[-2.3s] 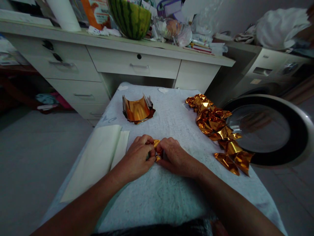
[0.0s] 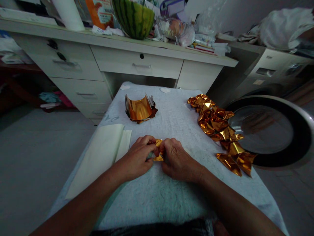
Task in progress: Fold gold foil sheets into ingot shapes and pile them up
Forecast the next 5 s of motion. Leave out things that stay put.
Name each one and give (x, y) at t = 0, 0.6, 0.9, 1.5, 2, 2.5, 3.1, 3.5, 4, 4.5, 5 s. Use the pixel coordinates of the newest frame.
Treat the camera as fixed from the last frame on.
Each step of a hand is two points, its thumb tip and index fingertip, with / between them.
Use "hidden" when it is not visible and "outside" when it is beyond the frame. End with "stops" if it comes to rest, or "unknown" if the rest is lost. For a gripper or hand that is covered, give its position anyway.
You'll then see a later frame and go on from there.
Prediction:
left hand: (149, 159)/(157, 158) (156, 161)/(160, 157) (158, 159)/(162, 158) (157, 159)/(162, 157) (159, 155)/(161, 155) (151, 152)/(157, 150) (156, 152)/(156, 155) (155, 152)/(154, 157) (155, 153)/(159, 154) (154, 153)/(159, 152) (155, 150)/(152, 155)
right hand: (167, 163)/(162, 156) (168, 156)/(163, 157) (169, 152)/(164, 153) (171, 161)/(165, 153) (166, 155)/(164, 157) (174, 153)/(170, 157) (175, 155)/(169, 156) (170, 152)/(167, 156) (169, 153)/(166, 155) (169, 153)/(167, 155) (168, 150)/(168, 154)

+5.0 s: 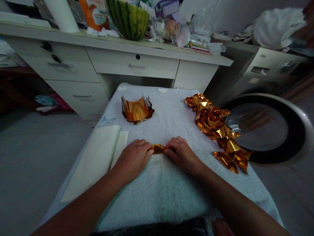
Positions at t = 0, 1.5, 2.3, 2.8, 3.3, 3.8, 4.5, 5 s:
left hand: (152, 150)/(150, 155) (146, 148)/(144, 152) (150, 151)/(147, 152) (153, 146)/(154, 152) (157, 150)/(154, 156) (154, 146)/(150, 154) (152, 143)/(148, 155) (155, 147)/(154, 154)

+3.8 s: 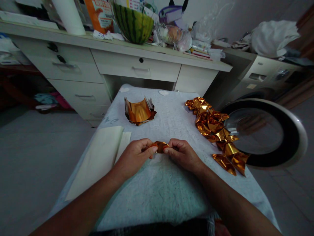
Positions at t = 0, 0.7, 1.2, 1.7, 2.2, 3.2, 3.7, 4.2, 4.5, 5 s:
left hand: (156, 147)/(152, 155) (155, 144)/(151, 156) (157, 149)/(156, 155) (158, 149)/(157, 151) (159, 150)/(160, 149) (156, 151)/(162, 148) (156, 152)/(161, 148) (161, 155)/(159, 140) (159, 154)/(161, 146) (155, 152)/(151, 146)
right hand: (164, 149)/(170, 154) (166, 152)/(164, 156) (166, 147)/(165, 155) (167, 149)/(170, 146) (167, 147)/(167, 146) (167, 148)/(164, 149) (167, 150)/(164, 149) (167, 149)/(164, 151) (165, 150)/(164, 150) (163, 149)/(166, 148)

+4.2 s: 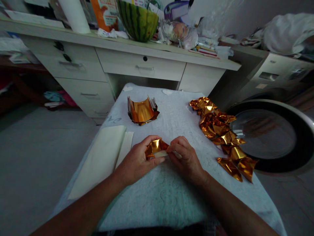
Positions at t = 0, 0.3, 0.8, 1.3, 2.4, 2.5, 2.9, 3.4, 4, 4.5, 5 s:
small folded gold foil ingot: (157, 148) (157, 150) (159, 145) (162, 145) (163, 148) (163, 149) (164, 149) (161, 148) (166, 148) (162, 143) (161, 144)
left hand: (164, 157)/(162, 141) (162, 156)/(164, 148) (158, 154)/(154, 147) (157, 149)/(156, 152) (161, 150)/(160, 147) (162, 152)/(160, 154) (160, 148)/(158, 156) (156, 145)/(155, 139) (160, 151)/(161, 142) (155, 145)/(154, 139) (158, 146)/(157, 138)
right hand: (170, 151)/(167, 153) (168, 152)/(167, 152) (166, 151)/(169, 150) (168, 149)/(173, 150) (165, 153)/(169, 155) (164, 154)/(168, 156) (169, 151)/(173, 159) (169, 154)/(165, 155) (167, 154)/(167, 155) (173, 150)/(175, 141) (170, 148)/(171, 148)

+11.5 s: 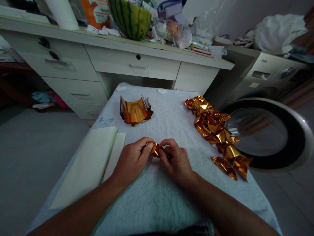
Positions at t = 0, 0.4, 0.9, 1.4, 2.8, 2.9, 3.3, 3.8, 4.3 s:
small folded gold foil ingot: (156, 149) (156, 149) (155, 148) (155, 148) (206, 125) (206, 125) (206, 130) (205, 135) (205, 141)
right hand: (161, 152)/(160, 147) (161, 151)/(160, 146) (162, 150)/(160, 146) (163, 150)/(164, 145) (207, 127)/(221, 121) (206, 127)/(222, 121) (194, 130)/(200, 120) (200, 127)/(210, 119) (173, 137)/(168, 134)

